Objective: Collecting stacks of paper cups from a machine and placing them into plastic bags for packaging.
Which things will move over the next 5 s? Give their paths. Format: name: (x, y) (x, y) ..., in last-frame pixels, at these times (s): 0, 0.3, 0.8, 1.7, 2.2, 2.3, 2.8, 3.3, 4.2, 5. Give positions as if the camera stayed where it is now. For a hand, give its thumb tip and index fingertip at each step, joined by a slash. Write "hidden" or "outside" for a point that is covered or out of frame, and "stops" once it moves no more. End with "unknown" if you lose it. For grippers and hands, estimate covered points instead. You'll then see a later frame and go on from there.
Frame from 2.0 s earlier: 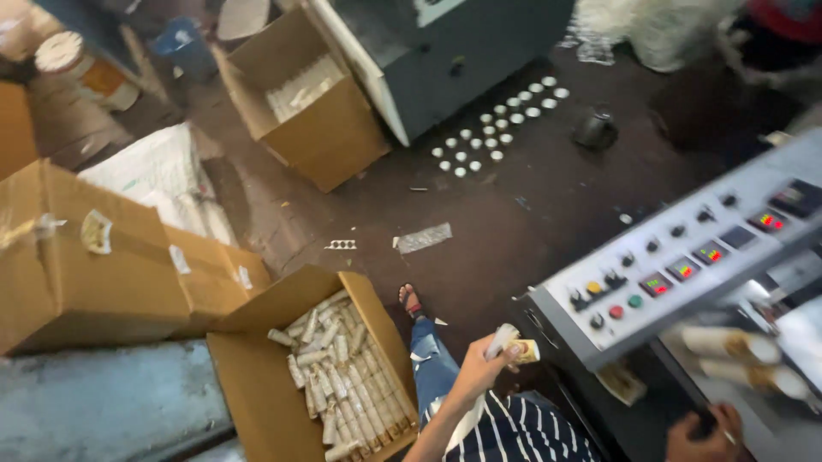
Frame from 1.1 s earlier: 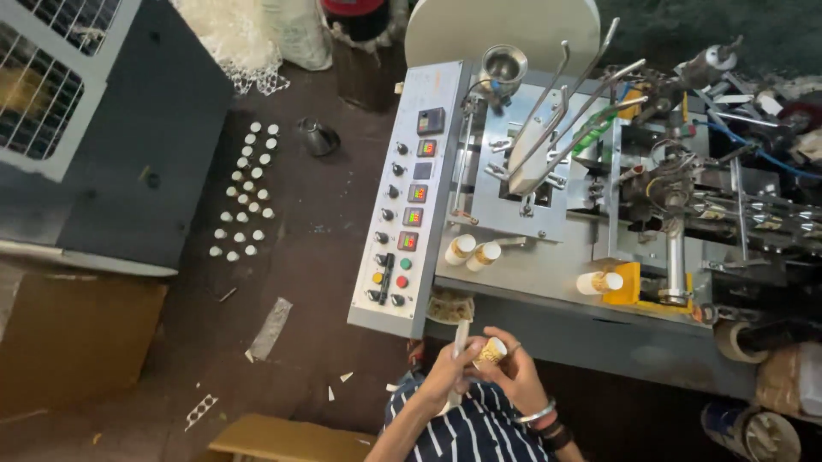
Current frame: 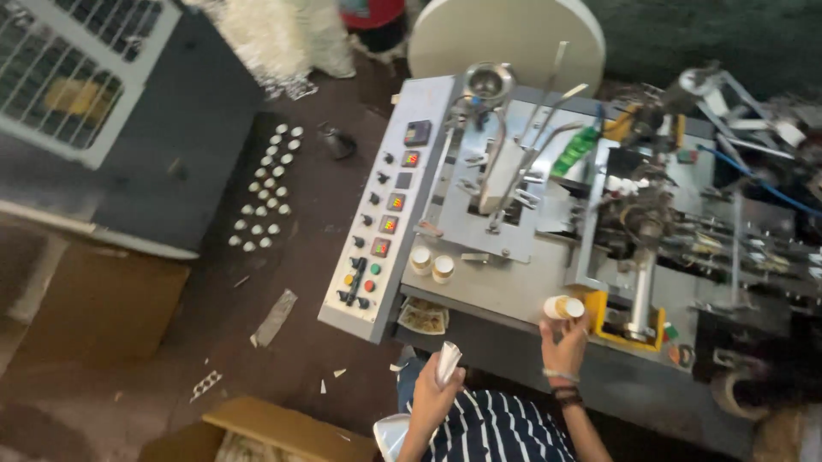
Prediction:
tall stack of printed paper cups: (442, 268) (442, 268) (442, 268) (442, 268) (442, 268) (442, 268) (442, 268) (442, 268) (413, 343) hidden
bundle of clear plastic bags: (444, 370) (460, 371) (446, 343) (423, 327) (416, 321) (415, 324) (437, 344) (403, 291) (410, 315) (466, 356)
single clear plastic bag: hidden hidden (473, 354) (478, 355) (444, 329) (448, 334) (404, 357) (430, 289) (415, 342) hidden
left hand: (460, 371)/(452, 354) (473, 372)/(464, 327) (466, 354)/(466, 356) (436, 337)/(444, 338) (445, 330)/(449, 333) (438, 335)/(443, 335) (447, 354)/(443, 353) (426, 282)/(430, 280) (419, 323)/(427, 329) (401, 361)/(400, 341)
right hand: (542, 321)/(577, 307) (490, 364)/(485, 348) (489, 351)/(486, 351) (509, 317)/(502, 326) (470, 317)/(465, 313) (469, 319)/(466, 325) (449, 358)/(453, 366) (446, 258)/(445, 253) (424, 332)/(419, 338) (433, 355)/(435, 346)

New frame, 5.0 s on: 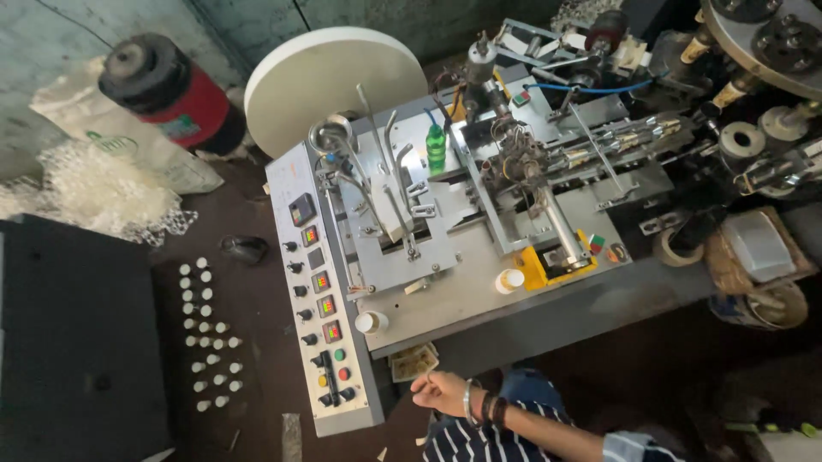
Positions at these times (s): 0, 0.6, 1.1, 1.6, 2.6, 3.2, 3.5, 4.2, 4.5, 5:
short stack of printed paper cups: (509, 281) (509, 281) (509, 281) (509, 281) (509, 281) hidden hidden (385, 404) (362, 424) (367, 410)
long stack of printed paper cups: hidden (817, 141) outside outside (518, 302) (475, 292) (419, 350) (405, 326) (374, 330) (355, 332)
bundle of clear plastic bags: (450, 373) (504, 375) (501, 367) (498, 359) (441, 370) (391, 394) (391, 413) (373, 460) outside outside
left hand: (399, 420)/(387, 402) (510, 376)/(495, 354) unknown
right hand: (415, 398)/(415, 387) (570, 335)/(560, 322) (764, 178)/(794, 156) outside (498, 320)/(507, 294) (455, 315)/(469, 305) (421, 366)/(425, 328) (396, 355)/(403, 332) (372, 341)/(376, 314) (357, 343)/(356, 315)

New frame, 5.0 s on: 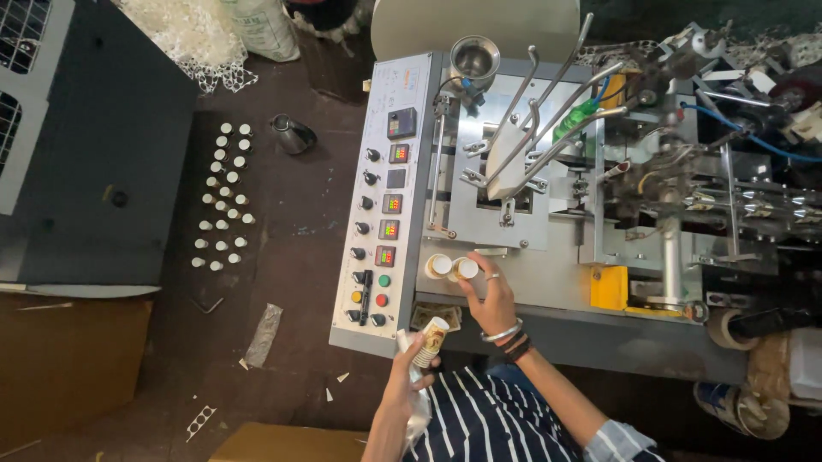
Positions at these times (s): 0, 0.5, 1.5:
short stack of printed paper cups: (429, 343) (461, 332) (579, 281)
bundle of clear plastic bags: (416, 400) (436, 375) (484, 350)
left hand: (419, 336)/(430, 338) (444, 324)/(463, 322) (499, 363)/(483, 308)
right hand: (461, 280)/(475, 255) (479, 328)/(485, 297) (508, 354)/(502, 334)

